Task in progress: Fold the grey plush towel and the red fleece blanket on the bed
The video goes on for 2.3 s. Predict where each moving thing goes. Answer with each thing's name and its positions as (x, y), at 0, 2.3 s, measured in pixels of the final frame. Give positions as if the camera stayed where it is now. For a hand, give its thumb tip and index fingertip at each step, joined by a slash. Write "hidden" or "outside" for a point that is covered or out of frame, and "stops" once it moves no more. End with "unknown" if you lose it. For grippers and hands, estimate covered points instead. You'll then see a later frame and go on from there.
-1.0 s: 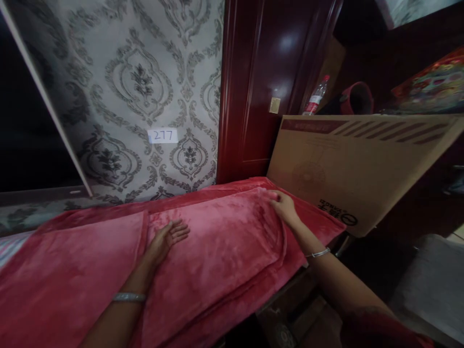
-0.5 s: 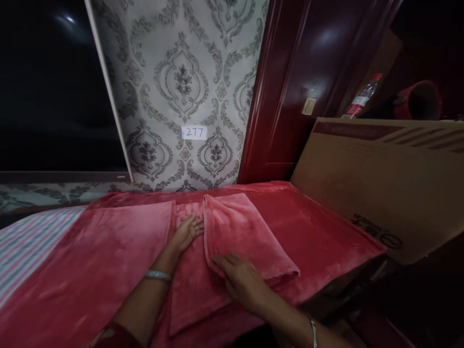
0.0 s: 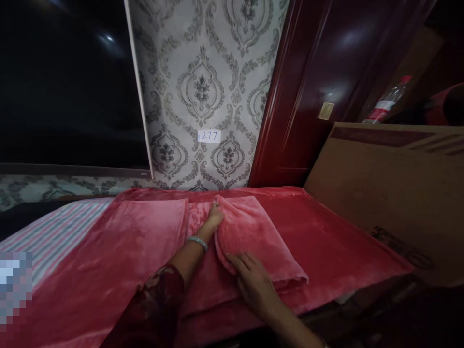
pink-red fleece cloth: (243, 246) (233, 248)
left hand: (227, 211)/(222, 202) (209, 230)/(197, 206)
right hand: (246, 278)/(225, 259) (273, 311)/(262, 286)

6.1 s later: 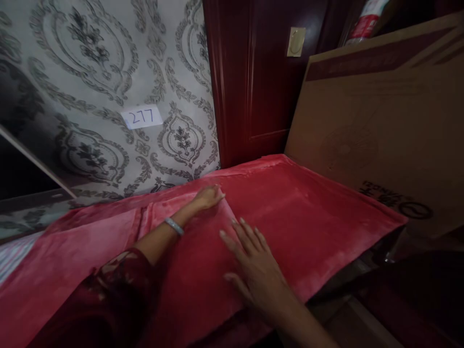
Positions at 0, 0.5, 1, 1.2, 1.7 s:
pink-red fleece cloth: (199, 266) (192, 261) (176, 279) (176, 279) (171, 286)
left hand: (222, 194)/(221, 187) (227, 205)/(224, 195) (179, 216)/(176, 204) (176, 218)/(173, 207) (167, 217)/(165, 209)
right hand: (229, 272)/(225, 236) (231, 295)/(222, 262) (207, 290)/(195, 260) (187, 326)/(168, 293) outside/(155, 316)

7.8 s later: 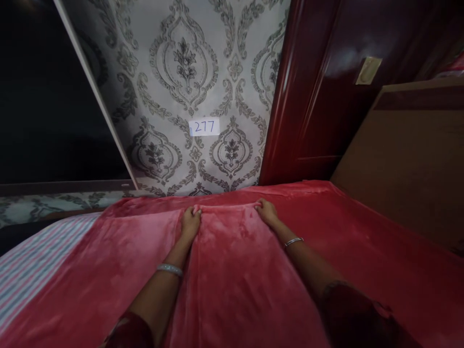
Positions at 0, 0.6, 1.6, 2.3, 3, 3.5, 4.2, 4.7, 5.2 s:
pink-red fleece cloth: (243, 271) (244, 281) (252, 298) stops
left hand: (199, 211)/(200, 215) (219, 217)/(214, 202) (238, 323)/(240, 272) outside/(100, 317) outside outside outside outside outside
right hand: (255, 208)/(253, 205) (244, 218)/(244, 204) (261, 312)/(256, 273) (252, 320)/(245, 282) outside outside outside outside outside

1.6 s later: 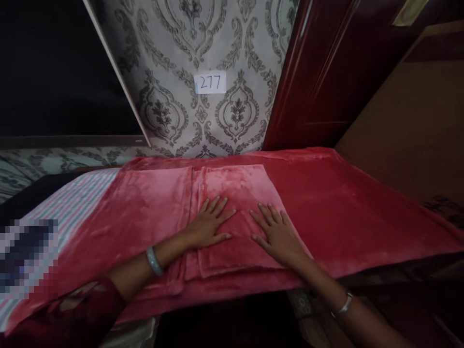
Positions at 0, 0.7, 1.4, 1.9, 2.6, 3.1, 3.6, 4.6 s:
left hand: (233, 238)/(237, 210) (132, 250)/(135, 231) (67, 283)/(64, 269) (56, 295)/(56, 274) (57, 291)/(56, 276) (52, 296)/(55, 278) (87, 309)/(97, 286) (79, 317)/(102, 300)
right hand: (251, 234)/(249, 212) (243, 238)/(240, 217) (209, 288)/(195, 266) (204, 297)/(188, 276) (187, 291)/(182, 255) (173, 303)/(166, 275) (169, 289)/(156, 287) (179, 292)/(159, 294)

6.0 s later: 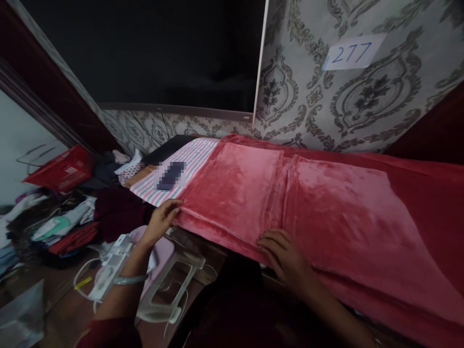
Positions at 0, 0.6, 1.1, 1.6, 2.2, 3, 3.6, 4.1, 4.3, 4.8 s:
pink-red fleece cloth: (352, 227) (352, 227) (352, 227) (352, 227) (356, 211) (361, 212) (352, 211) (357, 207) stops
left hand: (181, 209)/(183, 204) (179, 208)/(182, 206) (178, 209)/(178, 209) (243, 225)/(251, 217) (321, 250)/(323, 244) (312, 237)/(316, 237) (311, 248)/(313, 241) (318, 236)/(315, 235) (315, 236)/(312, 234) (308, 239)/(310, 238)
right hand: (266, 247)/(255, 245) (265, 245)/(256, 243) (267, 243)/(256, 244) (412, 279)/(392, 266) outside outside outside/(449, 281) outside outside/(456, 293) (453, 297)/(440, 280)

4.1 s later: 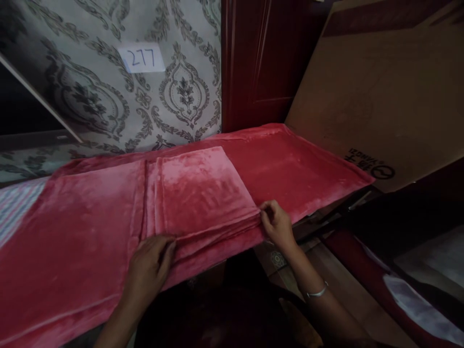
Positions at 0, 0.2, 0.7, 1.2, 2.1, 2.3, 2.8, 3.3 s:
left hand: (174, 245)/(177, 242) (173, 246)/(176, 243) (171, 253)/(176, 247) (167, 259)/(173, 252) (168, 264)/(173, 254) (171, 264)/(174, 253) (165, 276)/(171, 258) (159, 283)/(166, 255)
right hand: (263, 212)/(258, 211) (265, 217)/(255, 215) (256, 217)/(250, 212) (262, 222)/(256, 220) (255, 223)/(250, 212) (260, 222)/(253, 215) (261, 222)/(259, 211) (253, 221)/(253, 211)

